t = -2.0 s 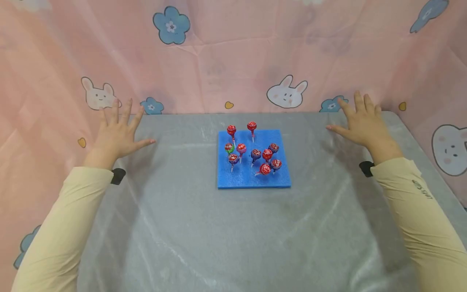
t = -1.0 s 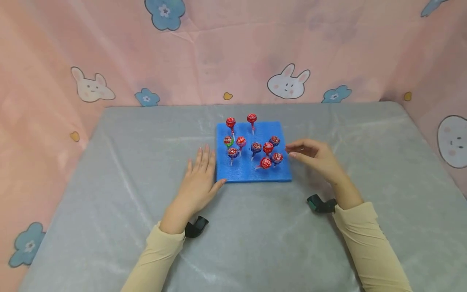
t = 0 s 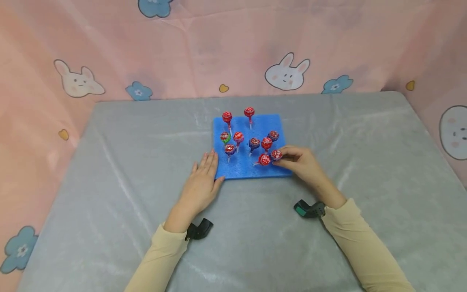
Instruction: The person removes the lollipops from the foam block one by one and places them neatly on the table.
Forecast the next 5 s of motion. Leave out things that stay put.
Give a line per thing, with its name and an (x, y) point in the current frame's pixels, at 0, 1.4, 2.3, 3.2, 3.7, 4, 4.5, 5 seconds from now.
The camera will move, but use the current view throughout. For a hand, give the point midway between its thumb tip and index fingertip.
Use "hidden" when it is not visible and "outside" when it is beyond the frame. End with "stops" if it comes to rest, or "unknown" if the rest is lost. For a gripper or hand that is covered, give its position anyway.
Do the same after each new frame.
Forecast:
purple lollipop: (277, 157) (277, 154) (287, 144) (302, 124) (302, 130) (300, 132) (299, 134) (297, 135)
right hand: (280, 161) (281, 159) (290, 150) (306, 132) (308, 137) (305, 140) stops

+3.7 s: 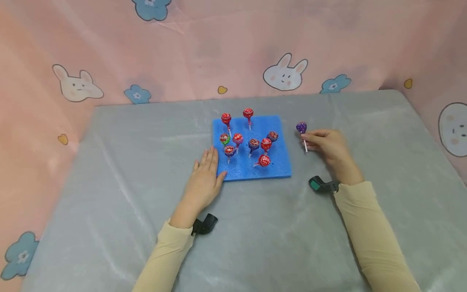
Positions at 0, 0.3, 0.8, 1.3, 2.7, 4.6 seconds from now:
right hand: (307, 137) (305, 139) (304, 140) (304, 141) (305, 138) (288, 134)

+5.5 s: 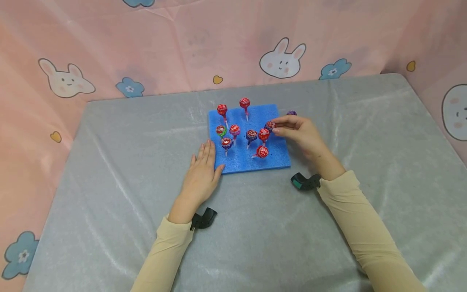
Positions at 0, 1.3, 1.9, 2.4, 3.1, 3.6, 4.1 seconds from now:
purple lollipop: (270, 127) (273, 124) (280, 120) (292, 111) (313, 105) (319, 107) (319, 112)
right hand: (277, 128) (281, 125) (289, 119) (303, 112) (323, 106) (329, 107) (327, 109)

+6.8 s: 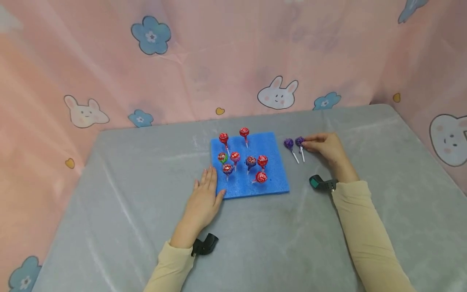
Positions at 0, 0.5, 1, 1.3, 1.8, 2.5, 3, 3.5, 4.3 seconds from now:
right hand: (309, 142) (314, 139) (315, 138) (316, 135) (308, 129) (279, 148) (272, 157) (271, 161) (268, 167)

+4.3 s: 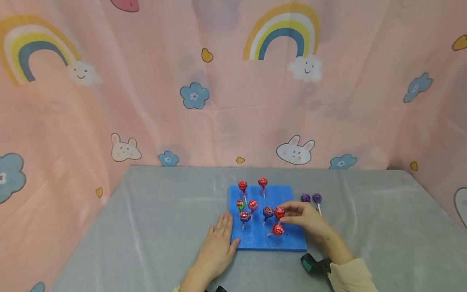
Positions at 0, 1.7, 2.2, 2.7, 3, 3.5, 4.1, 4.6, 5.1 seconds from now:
red lollipop: (279, 213) (286, 203) (308, 190) (335, 186) (333, 187) (329, 192) stops
right hand: (284, 214) (290, 205) (312, 193) (340, 188) (338, 190) (335, 195) stops

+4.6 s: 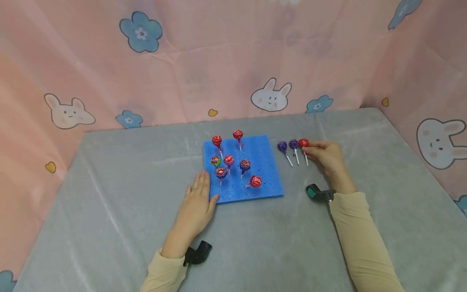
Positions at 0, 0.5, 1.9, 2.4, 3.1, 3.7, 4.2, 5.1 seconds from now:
right hand: (309, 147) (312, 147) (315, 150) (313, 144) (287, 154) (271, 171) (264, 178) (258, 184)

